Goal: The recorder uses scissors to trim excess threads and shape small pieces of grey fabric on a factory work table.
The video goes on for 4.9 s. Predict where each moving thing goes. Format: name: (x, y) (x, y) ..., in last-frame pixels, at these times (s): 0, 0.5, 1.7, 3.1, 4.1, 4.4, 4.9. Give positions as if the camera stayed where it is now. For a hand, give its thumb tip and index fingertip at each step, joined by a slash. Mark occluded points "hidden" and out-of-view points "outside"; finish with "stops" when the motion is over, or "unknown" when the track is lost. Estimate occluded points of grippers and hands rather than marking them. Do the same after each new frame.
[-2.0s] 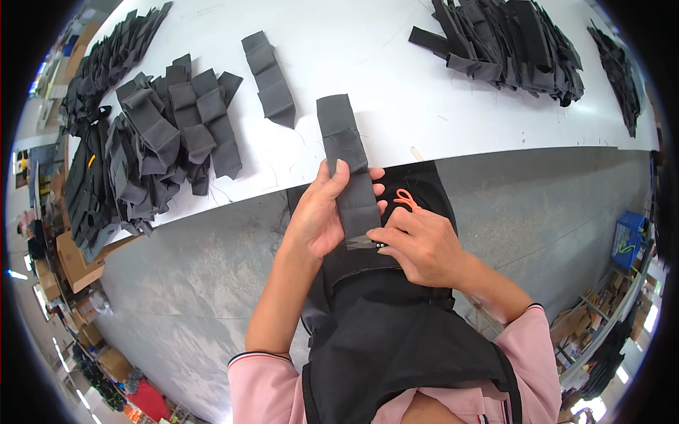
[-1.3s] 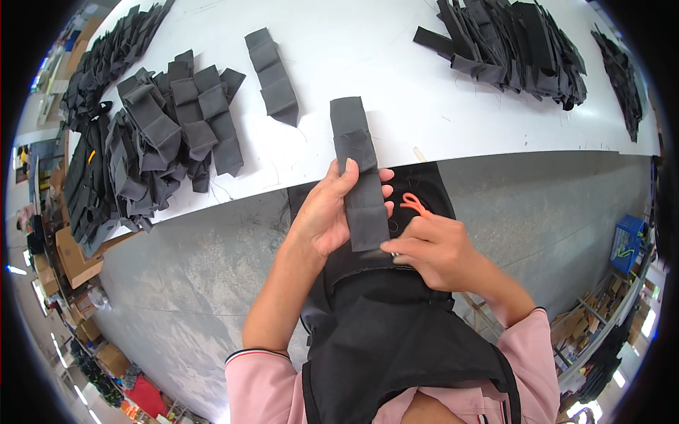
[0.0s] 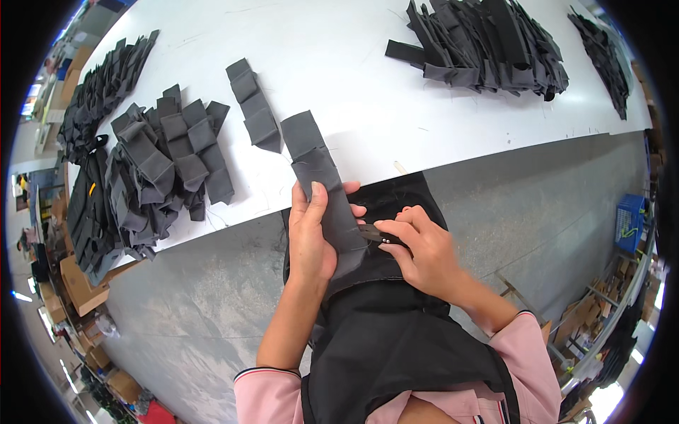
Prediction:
thread snips with orange cord: (380, 235) (385, 243) (362, 248) (380, 194) (389, 236) (377, 236) (380, 217)
grey pleated fabric strip: (324, 185) (326, 189) (326, 193) (350, 245) (350, 250) (353, 251) (351, 245)
left hand: (318, 181)/(328, 177) (320, 183)/(328, 180) (320, 188)/(330, 182) (360, 242)/(351, 222) (369, 257)/(357, 224) (376, 267)/(361, 227) (350, 224)/(349, 212)
right hand: (390, 244)/(383, 227) (394, 250)/(388, 234) (371, 257)/(370, 240) (366, 206)/(368, 196) (387, 246)/(389, 228) (378, 243)/(383, 229) (379, 226)/(381, 213)

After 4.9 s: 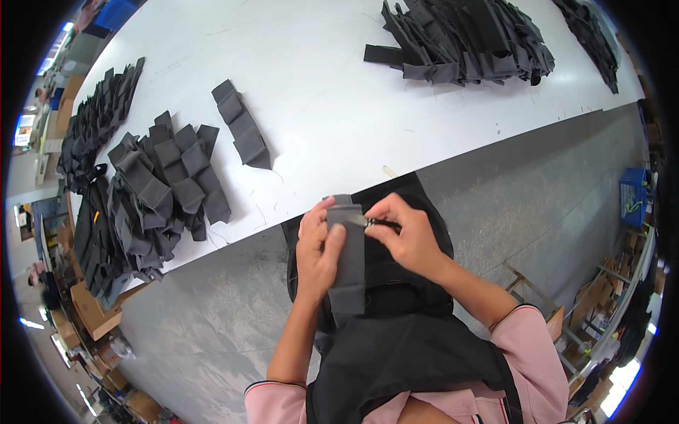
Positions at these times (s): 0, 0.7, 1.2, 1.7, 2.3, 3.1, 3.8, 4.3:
thread snips with orange cord: (373, 223) (395, 235) (370, 197) (381, 221) (386, 227) (381, 231) (399, 256) (392, 258)
grey pleated fabric strip: (348, 252) (353, 224) (356, 236) (361, 239) (362, 246) (369, 252) (359, 256) (357, 260)
left hand: (345, 232)/(344, 220) (329, 236)/(311, 206) (352, 225)/(353, 221) (352, 223)/(350, 233) (355, 231)/(356, 235) (360, 238)/(356, 250) (339, 225)/(348, 236) (336, 224)/(346, 241)
right hand: (373, 232)/(375, 218) (377, 238)/(379, 234) (362, 213)/(361, 205) (384, 228)/(383, 211) (392, 235)/(390, 216) (385, 239)/(382, 223) (404, 263)/(403, 247) (398, 265)/(393, 249)

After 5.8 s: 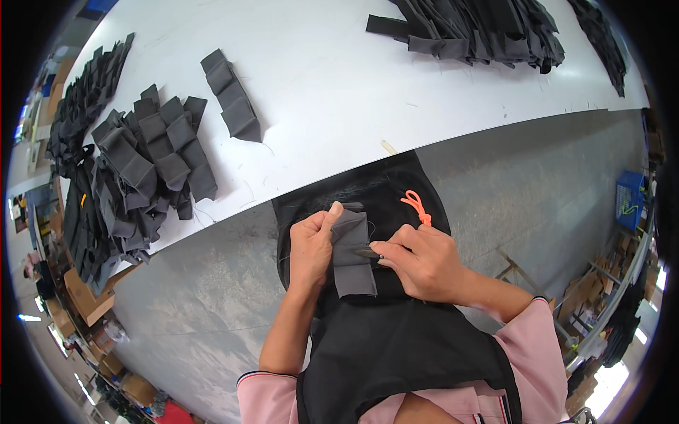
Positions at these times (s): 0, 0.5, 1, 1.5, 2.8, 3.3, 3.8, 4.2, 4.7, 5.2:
thread snips with orange cord: (375, 253) (387, 247) (379, 251) (375, 253) (398, 227) (383, 221) (398, 219) (407, 199) (414, 101) (400, 14)
grey pleated fabric strip: (352, 249) (356, 248) (358, 248) (361, 249) (361, 245) (372, 249) (366, 240) (360, 235) (187, 117) (187, 117)
left hand: (335, 203)/(346, 225) (336, 203)/(347, 225) (339, 203)/(352, 225) (341, 204)/(354, 226) (341, 202)/(358, 220) (340, 202)/(364, 221) (356, 212)/(363, 208) (348, 212)/(356, 207) (203, 151)/(191, 143) (229, 137)/(209, 113)
right hand: (389, 261)/(378, 248) (394, 255)/(392, 238) (390, 259)/(384, 242) (385, 262)/(380, 247) (377, 234)/(391, 236) (372, 225)/(377, 213) (385, 218)/(388, 223) (394, 202)/(393, 208) (402, 99)/(398, 93) (403, 25)/(414, 25)

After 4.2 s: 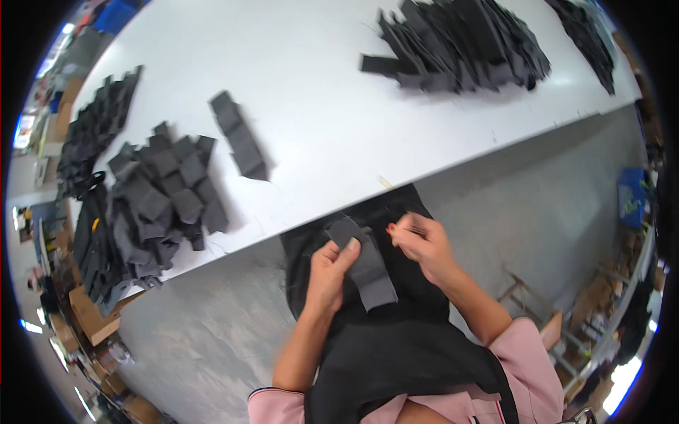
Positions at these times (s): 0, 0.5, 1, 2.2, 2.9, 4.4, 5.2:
thread snips with orange cord: (407, 229) (412, 138) (398, 51) (379, 181) (376, 165) (353, 189) (364, 232)
grey pleated fabric strip: (366, 263) (203, 150) stops
grey fabric strip with black backing: hidden hidden (379, 38) (345, 188) (346, 174) (332, 217) (345, 255)
left hand: (355, 242)/(361, 238) (223, 185)/(211, 177) (246, 173)/(228, 150) (348, 208)/(337, 192) (333, 191)/(336, 181) (318, 219)/(320, 213) (322, 211)/(341, 235)
right hand: (395, 232)/(395, 238) (401, 138)/(397, 131) (401, 62)/(411, 62) (378, 188)/(365, 171) (374, 186)/(360, 169) (348, 218)/(337, 204) (385, 234)/(357, 229)

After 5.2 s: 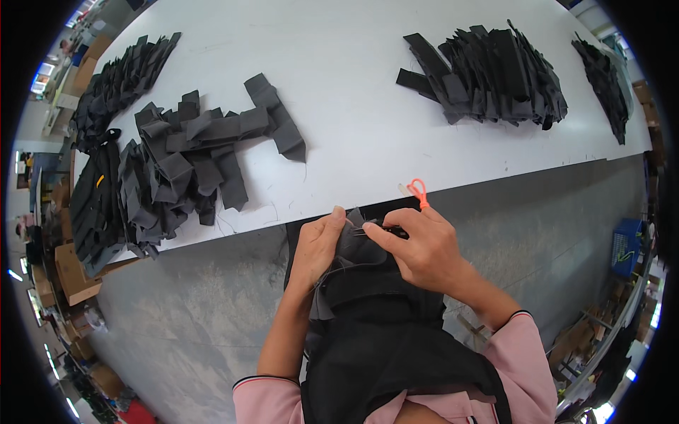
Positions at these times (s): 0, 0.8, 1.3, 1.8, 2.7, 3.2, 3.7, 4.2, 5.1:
thread snips with orange cord: (378, 231) (384, 246) (385, 247) (376, 260) (404, 266) (396, 247) (384, 248) (393, 222) (367, 268)
grey fabric strip with black backing: (352, 252) (357, 263) (357, 265) (355, 267) (373, 226) (351, 218) (352, 216) (350, 207) (340, 211)
left hand: (338, 206)/(350, 233) (352, 215)/(362, 242) (353, 216)/(363, 243) (354, 218)/(362, 246) (358, 243)/(354, 214) (366, 249)/(354, 222) (367, 246)/(352, 225) (363, 220)/(362, 208) (317, 211)/(359, 199)
right hand: (396, 236)/(372, 227) (394, 250)/(382, 234) (396, 250)/(386, 236) (388, 267)/(379, 254) (399, 248)/(391, 243) (402, 256)/(397, 233) (394, 260)/(392, 242) (389, 230)/(390, 212) (376, 276)/(373, 261)

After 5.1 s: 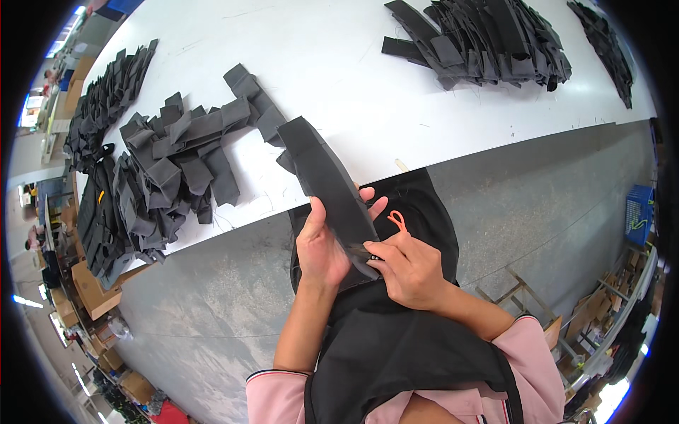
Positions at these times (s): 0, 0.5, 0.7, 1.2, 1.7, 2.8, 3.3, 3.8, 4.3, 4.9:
thread snips with orange cord: (367, 253) (374, 256) (377, 247) (358, 229) (399, 213) (387, 225) (384, 227) (389, 233) (392, 242) (389, 249)
grey fabric strip with black backing: (331, 195) (331, 197) (332, 197) (333, 196) (328, 195) (338, 203) (346, 207) (347, 209) stops
left hand: (307, 198)/(349, 180) (304, 200)/(344, 182) (306, 200)/(349, 184) (317, 206)/(354, 188) (309, 206)/(333, 187) (320, 205)/(346, 194) (328, 207)/(353, 197) (328, 209)/(354, 202) (334, 212)/(358, 207) (335, 218)/(356, 211)
right hand: (377, 260)/(371, 246) (380, 261)/(374, 247) (383, 253)/(380, 239) (368, 235)/(363, 220) (402, 222)/(404, 207) (396, 233)/(394, 220) (398, 234)/(393, 222) (398, 240)/(394, 224) (397, 251)/(396, 234) (395, 253)/(392, 239)

